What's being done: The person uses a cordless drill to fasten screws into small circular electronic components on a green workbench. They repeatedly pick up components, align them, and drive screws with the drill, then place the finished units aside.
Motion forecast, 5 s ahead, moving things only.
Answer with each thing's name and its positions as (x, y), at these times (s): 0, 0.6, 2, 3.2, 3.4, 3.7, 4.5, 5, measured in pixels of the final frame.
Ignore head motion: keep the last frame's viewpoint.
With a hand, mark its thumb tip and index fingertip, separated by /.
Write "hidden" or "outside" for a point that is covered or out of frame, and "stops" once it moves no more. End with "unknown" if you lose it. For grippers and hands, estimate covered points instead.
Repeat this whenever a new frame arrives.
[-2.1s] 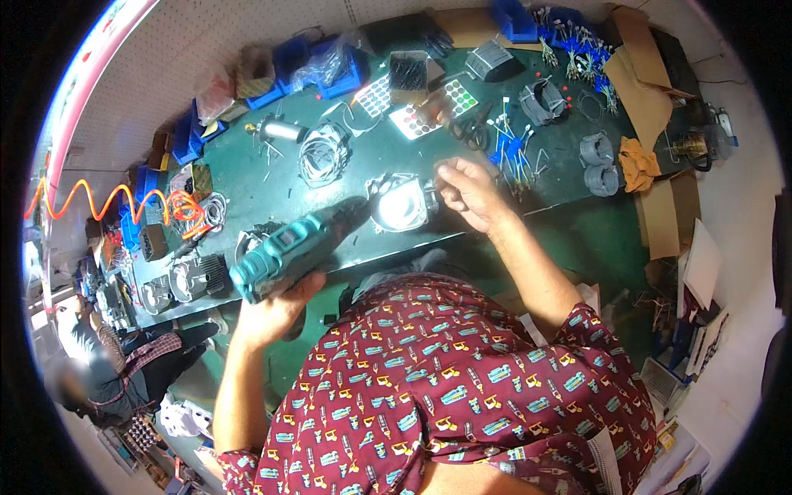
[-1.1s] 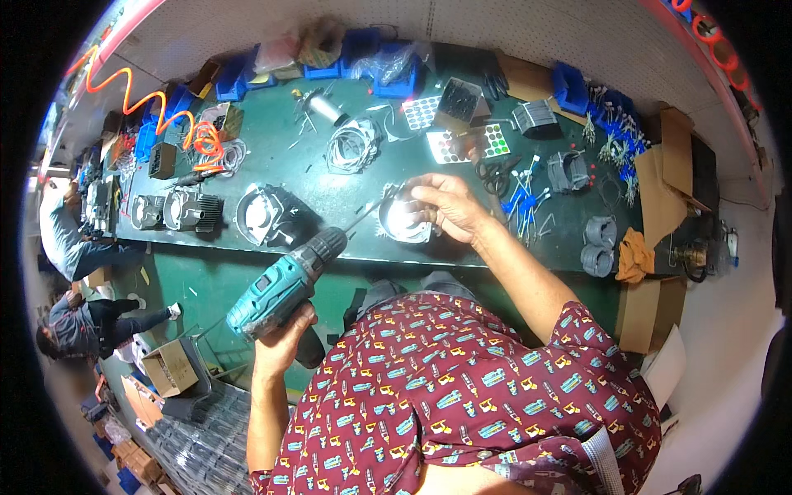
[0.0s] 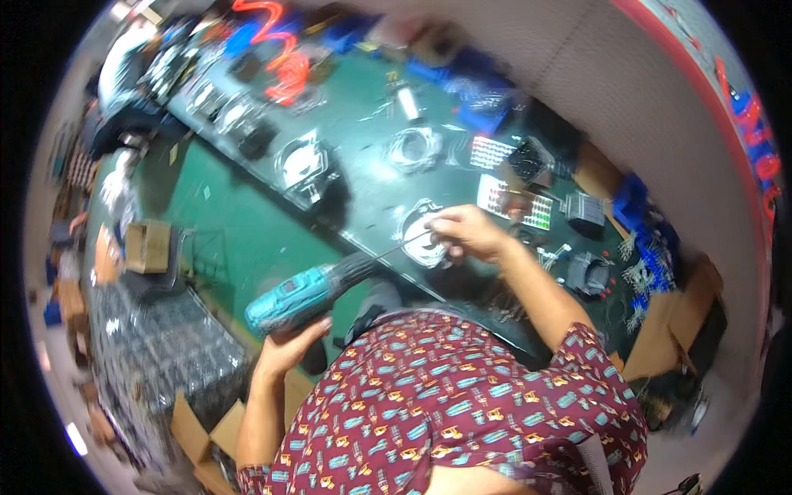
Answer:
teal cordless drill: (301, 297) (296, 301) (343, 274) (327, 277) (320, 284) (313, 276) (313, 272) (327, 271)
left hand: (328, 323)/(323, 306) (319, 324)/(314, 311) (345, 298)/(341, 275) (342, 310)/(338, 283) (338, 311)/(331, 289) (334, 301)/(328, 286) (335, 298)/(330, 279) (339, 296)/(336, 276)
right hand: (439, 223)/(430, 228) (471, 184)/(465, 179) (429, 247)/(403, 216) (461, 190)/(464, 185) (460, 195)/(459, 192) (463, 193)/(462, 186) (456, 206)/(450, 201) (436, 236)/(445, 206)

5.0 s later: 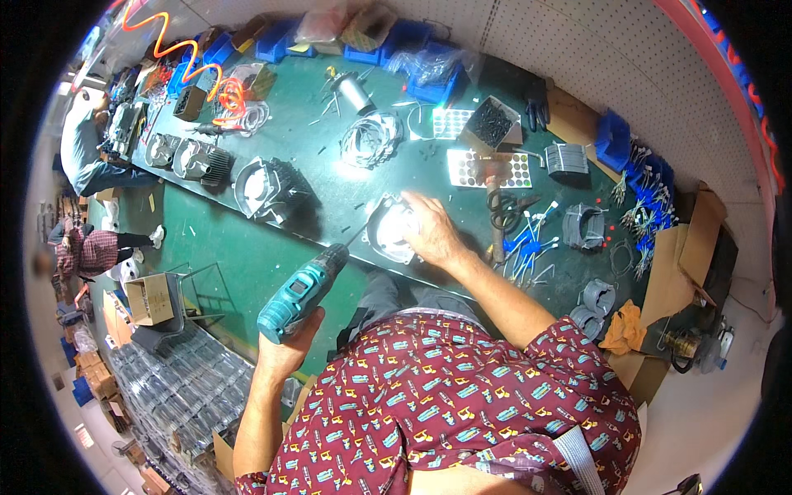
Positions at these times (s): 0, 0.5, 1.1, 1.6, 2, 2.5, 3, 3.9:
teal cordless drill: (301, 295) (309, 243) (320, 233) (321, 231) (299, 248) (299, 298) (296, 286) (308, 312)
left hand: (319, 316)/(312, 297) (315, 269)/(310, 248) (323, 255)/(312, 240) (323, 257)/(311, 241) (318, 274)/(315, 254) (321, 316)/(316, 300) (324, 310)/(318, 290) (327, 335)/(322, 314)
right hand: (405, 227)/(406, 194) (413, 219)/(405, 195) (410, 218)/(398, 197) (412, 218)/(401, 196) (422, 193)/(420, 175) (434, 163)/(433, 160) (432, 194)/(426, 187) (414, 254)/(429, 201)

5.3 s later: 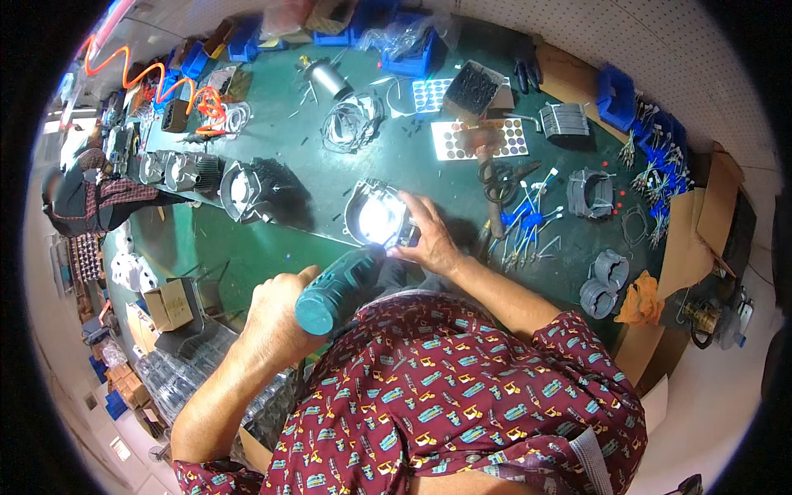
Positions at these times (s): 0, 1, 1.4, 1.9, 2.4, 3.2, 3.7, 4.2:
teal cordless drill: (335, 290) (283, 267) (280, 237) (276, 214) (279, 237) (325, 198) (322, 205) (282, 294)
left hand: (325, 315)/(320, 288) (297, 286)/(291, 270) (282, 259)/(282, 240) (286, 250)/(291, 222) (300, 265)/(304, 228) (310, 228)/(317, 208) (309, 233)/(304, 222) (295, 320)/(295, 290)

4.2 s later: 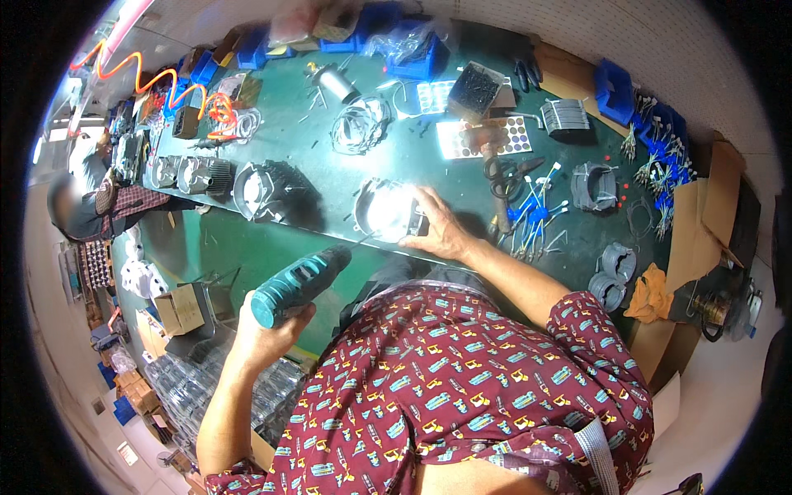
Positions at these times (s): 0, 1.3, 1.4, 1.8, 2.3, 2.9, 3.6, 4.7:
teal cordless drill: (295, 287) (316, 279) (316, 275) (314, 274) (269, 273) (291, 287) (243, 280) (211, 297)
round finned metal lamp housing: (389, 212) (386, 211) (387, 211) (386, 211) (387, 210) (384, 209) (380, 208) (341, 223)
left hand: (308, 313)/(308, 284) (308, 294)/(296, 272) (311, 292)/(296, 271) (309, 295)/(304, 272) (294, 300)/(290, 271) (320, 303)/(310, 280) (262, 295)/(258, 283) (227, 306)/(226, 300)
right hand: (404, 244)/(408, 185) (403, 246)/(404, 188) (403, 244)/(405, 186) (404, 243)/(407, 185) (406, 244)/(409, 184) (413, 220)/(411, 203) (434, 213)/(435, 200) (340, 144)/(339, 143)

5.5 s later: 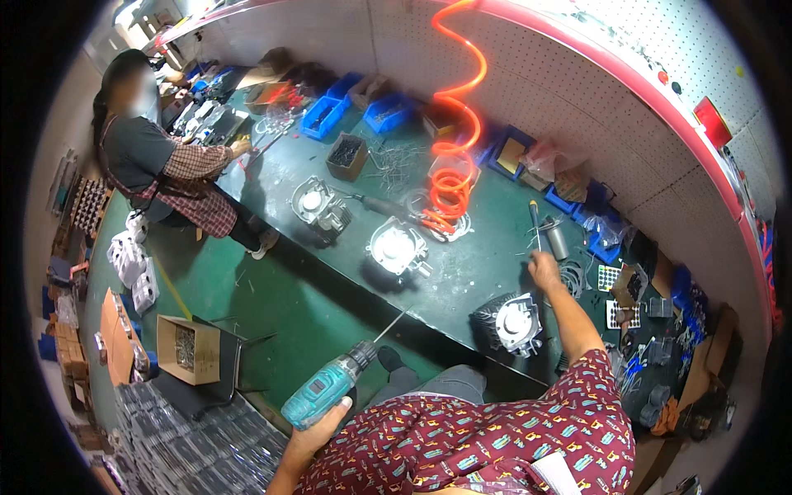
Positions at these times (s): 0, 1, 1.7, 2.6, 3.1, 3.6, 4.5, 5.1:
teal cordless drill: (324, 389) (281, 287) (252, 230) (250, 220) (255, 218) (240, 199) (212, 204) (220, 174)
left hand: (348, 401)/(343, 396) (297, 300)/(293, 297) (263, 240)/(261, 230) (257, 231)/(259, 222) (264, 232)/(268, 223) (249, 207)/(257, 208) (214, 207)/(227, 214) (219, 181)/(233, 187)
right hand: (532, 262)/(530, 257) (407, 219)/(409, 216) (374, 192)/(378, 190) (366, 193)/(373, 190) (374, 190)/(380, 188) (333, 141)/(339, 138) (334, 132)/(333, 134) (341, 103)/(339, 102)

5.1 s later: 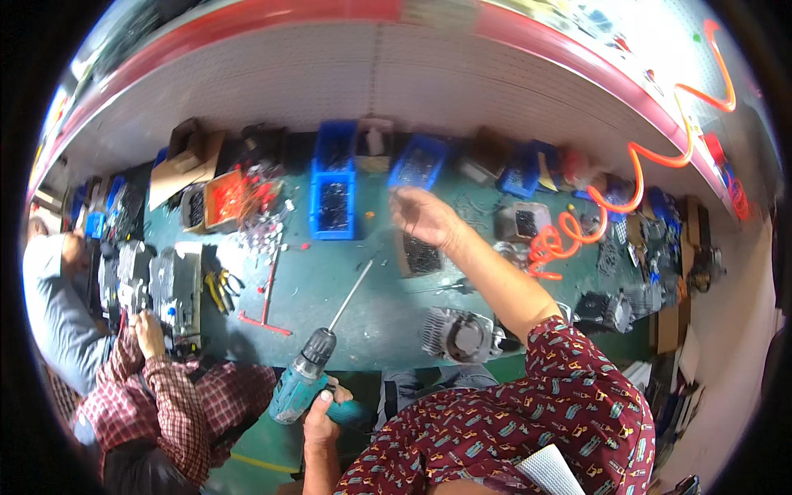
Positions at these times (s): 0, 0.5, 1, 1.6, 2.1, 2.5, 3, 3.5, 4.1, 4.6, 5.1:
teal cordless drill: (302, 381) (423, 375) (538, 340) (555, 332) (555, 325) (550, 327) (539, 327) (543, 330) (547, 333) (553, 335) (566, 329)
left hand: (325, 395)/(333, 380) (444, 392)/(438, 376) (545, 362)/(534, 351) (560, 356)/(547, 344) (556, 352)/(547, 335) (552, 352)/(542, 339) (536, 353)/(539, 336) (540, 356)/(542, 339) (545, 358)/(544, 343) (551, 360)/(551, 347) (563, 355)/(565, 343)
right hand: (401, 191)/(395, 191) (561, 280)/(556, 279) (614, 330)/(610, 326) (625, 343)/(622, 334) (620, 348)/(618, 341) (618, 347)/(614, 341) (615, 350)/(611, 346) (618, 350)/(611, 351) (622, 349)/(613, 352) (623, 351)/(617, 349) (634, 354)/(631, 351)

